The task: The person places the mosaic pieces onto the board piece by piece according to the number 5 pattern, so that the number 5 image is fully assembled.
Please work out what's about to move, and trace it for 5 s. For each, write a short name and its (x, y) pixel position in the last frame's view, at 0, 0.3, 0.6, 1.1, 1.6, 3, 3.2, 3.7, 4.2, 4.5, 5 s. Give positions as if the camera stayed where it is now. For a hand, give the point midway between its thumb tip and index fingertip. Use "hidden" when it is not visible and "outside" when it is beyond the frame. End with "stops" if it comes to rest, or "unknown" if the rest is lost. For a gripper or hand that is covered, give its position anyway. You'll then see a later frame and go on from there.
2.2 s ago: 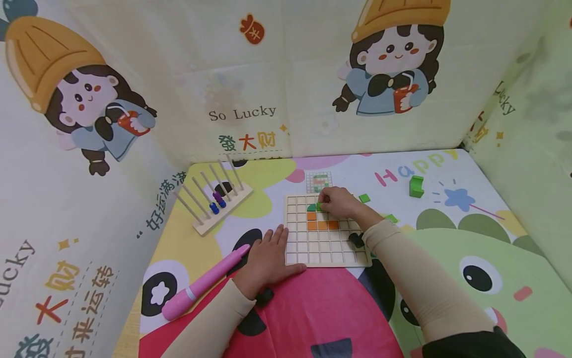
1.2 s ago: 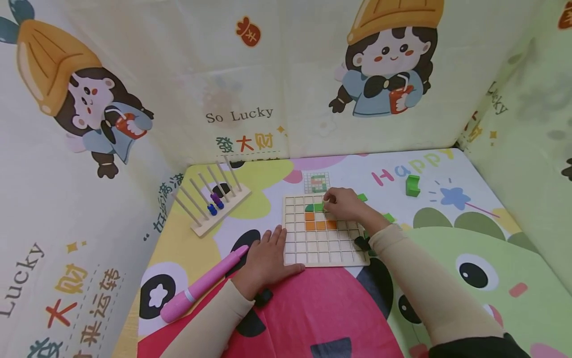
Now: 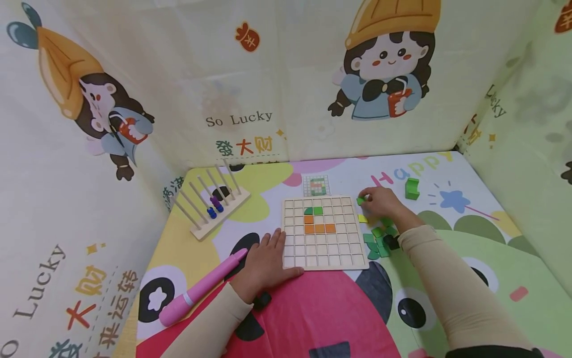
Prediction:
light green square tile: (361, 201) (362, 201) (362, 201) (358, 203) (336, 208) (327, 210) stops
right hand: (363, 201) (364, 203) (365, 203) (361, 204) (338, 207) (327, 210) (328, 209) (357, 210) (383, 218) (389, 222) (390, 222)

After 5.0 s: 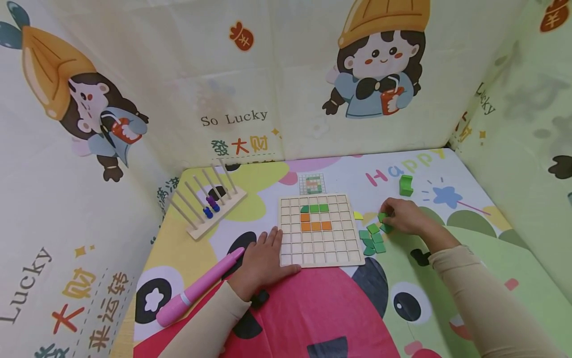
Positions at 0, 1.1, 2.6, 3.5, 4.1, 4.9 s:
light green square tile: (382, 217) (348, 207) (333, 207) stops
right hand: (384, 218) (351, 207) (334, 205) (362, 210) (358, 216) (359, 218)

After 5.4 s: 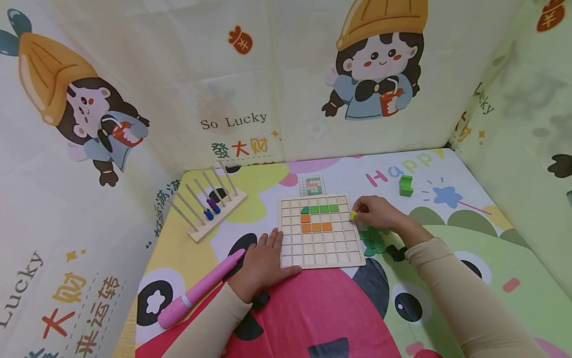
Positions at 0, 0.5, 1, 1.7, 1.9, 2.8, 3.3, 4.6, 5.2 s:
yellow quarter-circle tile: (353, 215) (338, 221) (335, 224) stops
teal square tile: hidden hidden hidden hidden hidden hidden (386, 228) (369, 225) (341, 235)
right hand: (356, 217) (341, 221) (337, 226) (336, 226) (337, 227) (368, 219) (387, 232) (371, 226) (344, 235)

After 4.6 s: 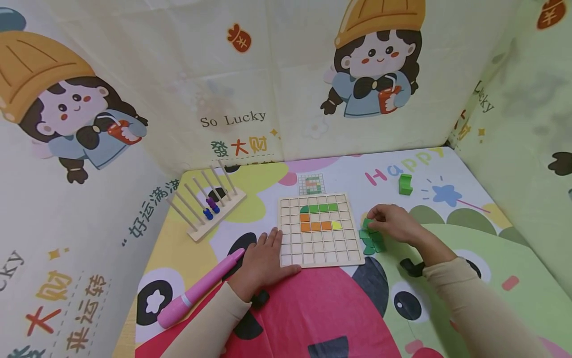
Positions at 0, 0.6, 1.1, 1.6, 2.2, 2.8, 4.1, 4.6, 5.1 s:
teal square tile: (367, 223) (339, 233) stops
teal square tile: (380, 247) (380, 247) (380, 247) (380, 247) (380, 247) (380, 247) (380, 247) (383, 249) (367, 240)
right hand: (370, 224) (342, 233) (340, 235) (339, 236) (344, 226) (369, 224) (381, 253) (382, 255) (367, 244)

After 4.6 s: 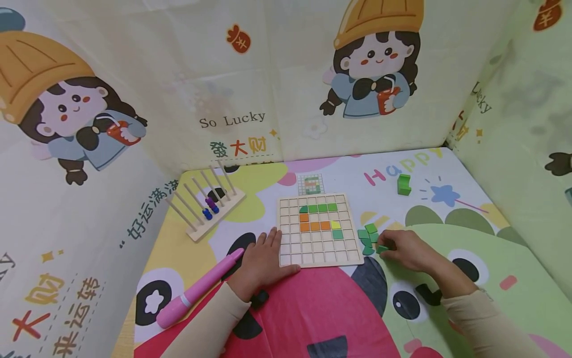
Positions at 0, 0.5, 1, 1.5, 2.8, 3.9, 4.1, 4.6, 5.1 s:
teal square tile: (382, 249) (366, 240) (344, 242) (338, 243) stops
right hand: (381, 255) (365, 244) (346, 244) (341, 244) (344, 240) (368, 255) stops

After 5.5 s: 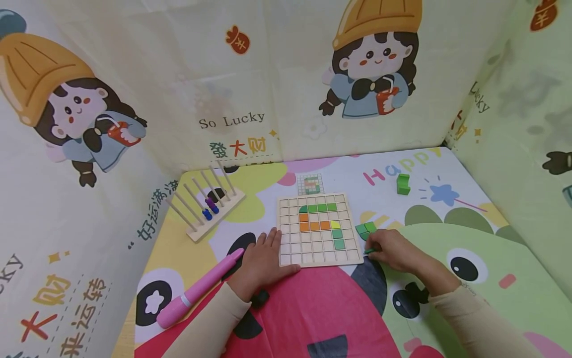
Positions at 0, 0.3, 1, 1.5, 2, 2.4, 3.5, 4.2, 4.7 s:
teal quarter-circle tile: (369, 251) (363, 246) (342, 251) stops
right hand: (368, 257) (363, 253) (343, 253) (342, 256) (340, 257) (343, 252) (378, 238) (379, 239) (370, 238)

